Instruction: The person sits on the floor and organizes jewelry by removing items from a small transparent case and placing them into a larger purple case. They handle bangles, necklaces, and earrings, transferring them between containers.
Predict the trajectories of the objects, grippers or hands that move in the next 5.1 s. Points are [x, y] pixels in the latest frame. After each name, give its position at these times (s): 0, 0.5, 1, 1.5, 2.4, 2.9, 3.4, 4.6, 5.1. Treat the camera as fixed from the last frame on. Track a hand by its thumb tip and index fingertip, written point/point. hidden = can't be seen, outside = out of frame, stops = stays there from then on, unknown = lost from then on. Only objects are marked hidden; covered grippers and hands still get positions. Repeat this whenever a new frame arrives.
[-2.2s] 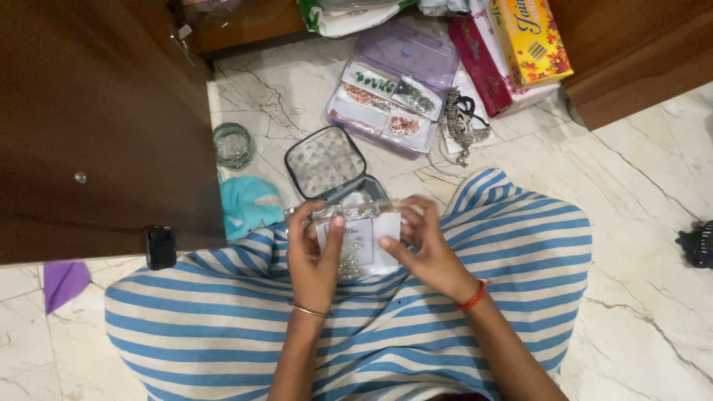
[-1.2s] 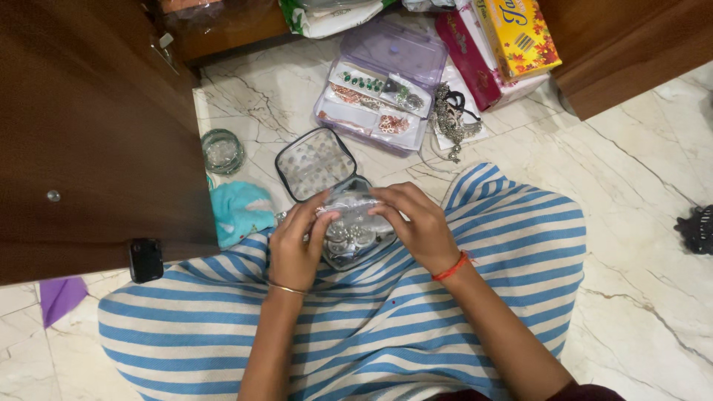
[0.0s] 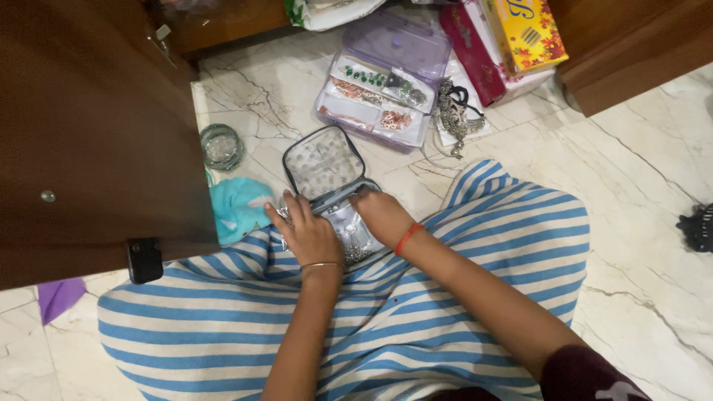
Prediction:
silver earrings packet with white card: [352, 232] [340, 224] [342, 226] [364, 202] [364, 202] [364, 202] [364, 202] hidden hidden
small clear packet of shiny earrings: [285, 218] [292, 210] [297, 219] [336, 222] [378, 218] [370, 213] [370, 213] hidden hidden
green and silver earrings packet: [405, 89] [405, 89] [405, 89] [405, 89] [405, 89] [408, 85] [407, 97] [372, 215] [376, 212]
left hand: [324, 224]/[316, 224] [305, 220]/[301, 219] [302, 223]/[285, 206] [344, 238]/[308, 209] [366, 218]/[369, 201] [339, 228]/[336, 213] [326, 225]/[325, 212] [355, 215]/[347, 216] [364, 205]/[356, 202]
right hand: [364, 209]/[356, 205] [351, 259]/[335, 221] [349, 256]/[334, 205] [388, 224]/[379, 212] [435, 205]/[431, 199] [417, 99]/[435, 74] [415, 114]/[422, 86] [386, 218]/[387, 210] [390, 220]/[390, 207]

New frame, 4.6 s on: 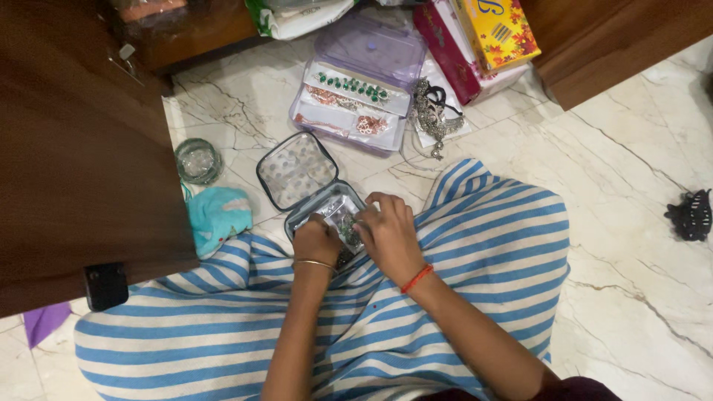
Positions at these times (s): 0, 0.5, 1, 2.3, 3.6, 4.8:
left hand: [332, 223]/[324, 224] [338, 213]/[331, 210] [328, 221]/[329, 204] [351, 225]/[346, 197] [346, 244]/[345, 230] [378, 255]/[366, 246]
right hand: [357, 226]/[358, 218] [362, 228]/[361, 215] [355, 236]/[344, 204] [364, 219]/[357, 190] [405, 101]/[406, 99] [395, 106]/[396, 99]

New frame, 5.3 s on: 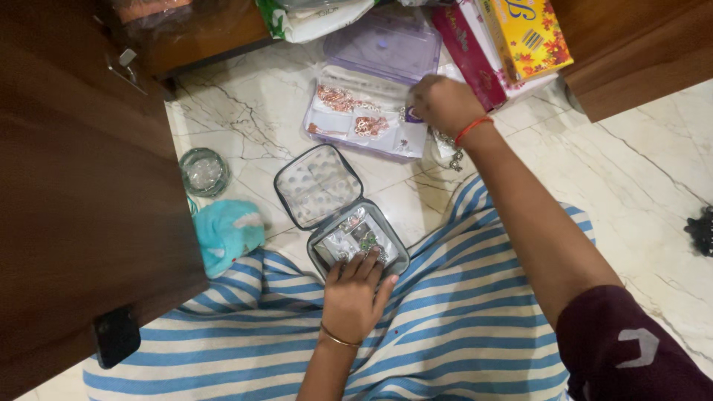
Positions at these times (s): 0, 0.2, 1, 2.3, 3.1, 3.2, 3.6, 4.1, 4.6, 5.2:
green stone bracelet on white card: [365, 80] [368, 77] [368, 95] [374, 90] stops
oxidized silver chain necklace: [449, 150] [449, 150] hidden [473, 146] [509, 161] [555, 173] [499, 289] [427, 262] [445, 189] [453, 218]
left hand: [394, 279]/[380, 268] [393, 280]/[379, 270] [392, 280]/[378, 261] [362, 270]/[350, 252] [357, 275]/[358, 257] [358, 276]/[358, 257] [378, 267]/[332, 226] [379, 243]/[378, 247] [354, 166]/[350, 154] [440, 250]/[443, 206]
right hand: [416, 105]/[411, 98] [427, 82]/[422, 76] [416, 124]/[415, 122] [469, 142]/[466, 138] [483, 155]/[472, 128] [478, 146]/[461, 109] [402, 249]/[374, 233] [430, 259]/[423, 259] [447, 185]/[437, 188] [440, 211]/[429, 197]

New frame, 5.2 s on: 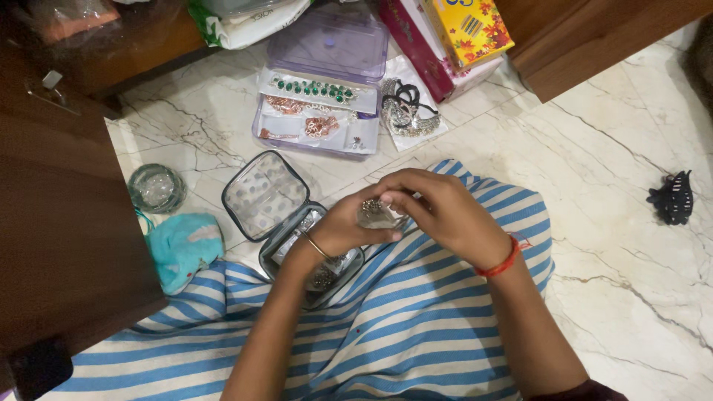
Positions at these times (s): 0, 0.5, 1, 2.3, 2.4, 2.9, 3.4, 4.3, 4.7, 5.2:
oxidized silver chain necklace: [377, 207] [391, 206] [362, 171] [329, 140] [321, 139] [296, 136] [282, 118] [264, 135] stops
rose gold earrings packet: [320, 126] [320, 126] [320, 126] [320, 126] [320, 126] [320, 126] [332, 124] [328, 305] [303, 313] [338, 346]
left hand: [398, 239]/[399, 194] [394, 230]/[409, 223] [305, 163]/[306, 160] [312, 130]/[313, 113] [305, 133]/[306, 117] [280, 107]/[285, 88] [287, 162]/[285, 145] [309, 296]/[320, 273] [314, 312]/[341, 277] [362, 348]/[371, 351]
right hand: [386, 200]/[375, 188] [425, 187]/[407, 181] [427, 177]/[418, 164] [363, 152]/[354, 164] [359, 153]/[351, 149] [336, 163]/[332, 155] [352, 132]/[356, 129] [369, 285]/[355, 282] [366, 279]/[330, 283] [358, 364]/[346, 316]

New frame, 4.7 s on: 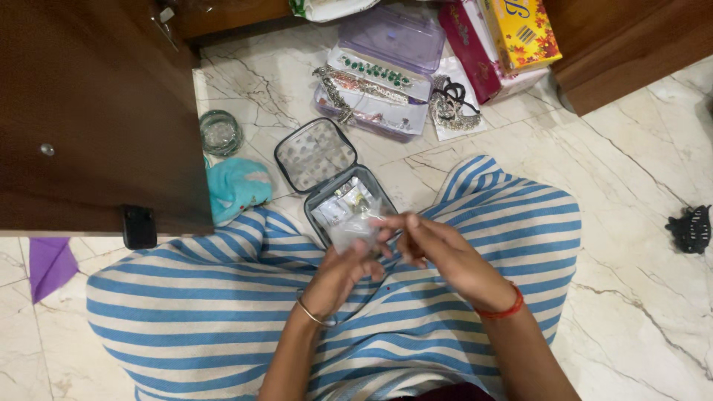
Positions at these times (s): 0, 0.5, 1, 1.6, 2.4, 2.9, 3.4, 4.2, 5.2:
rose gold earrings packet: [358, 232] [376, 278] [384, 288] [374, 280] [376, 281] [370, 270] [385, 259] [333, 231] [339, 230]
left hand: [361, 240]/[382, 223] [389, 295]/[394, 306] [397, 300]/[402, 287] [401, 299]/[399, 294] [368, 263]/[399, 271] [351, 244]/[387, 259] [368, 272]/[361, 234] [316, 237]/[302, 221] [318, 236]/[303, 221]
right hand: [412, 218]/[374, 224] [389, 300]/[384, 256] [402, 305]/[400, 277] [401, 278]/[392, 265] [394, 265]/[394, 246] [384, 267]/[376, 249] [388, 252]/[381, 244] [344, 219]/[342, 210] [353, 221]/[352, 201]

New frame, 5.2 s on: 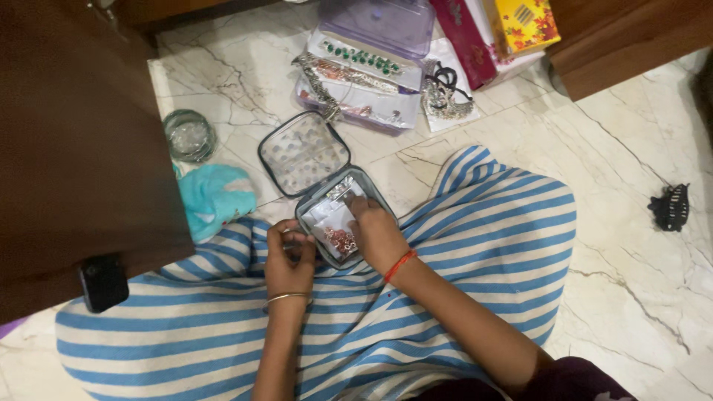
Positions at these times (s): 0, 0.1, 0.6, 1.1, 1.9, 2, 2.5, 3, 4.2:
packaged silver necklace with black cord: [448, 92] [448, 92] [453, 88] [453, 98] [437, 225] [445, 231] [442, 253] [440, 259] [376, 235]
left hand: [313, 239]/[296, 223] [313, 239]/[296, 222] [310, 238]/[295, 217] [306, 236]/[288, 217] [394, 258]/[413, 238] [395, 268]/[410, 244] [364, 300]/[405, 237] [400, 298]/[381, 224] [335, 277]/[344, 223]
right hand: [351, 221]/[348, 199] [350, 222]/[349, 200] [446, 109]/[486, 107] [456, 119]/[460, 118] [497, 193]/[452, 206] [500, 195]/[452, 214] [498, 221]/[457, 227] [500, 281]/[462, 237] [478, 220]/[438, 205]

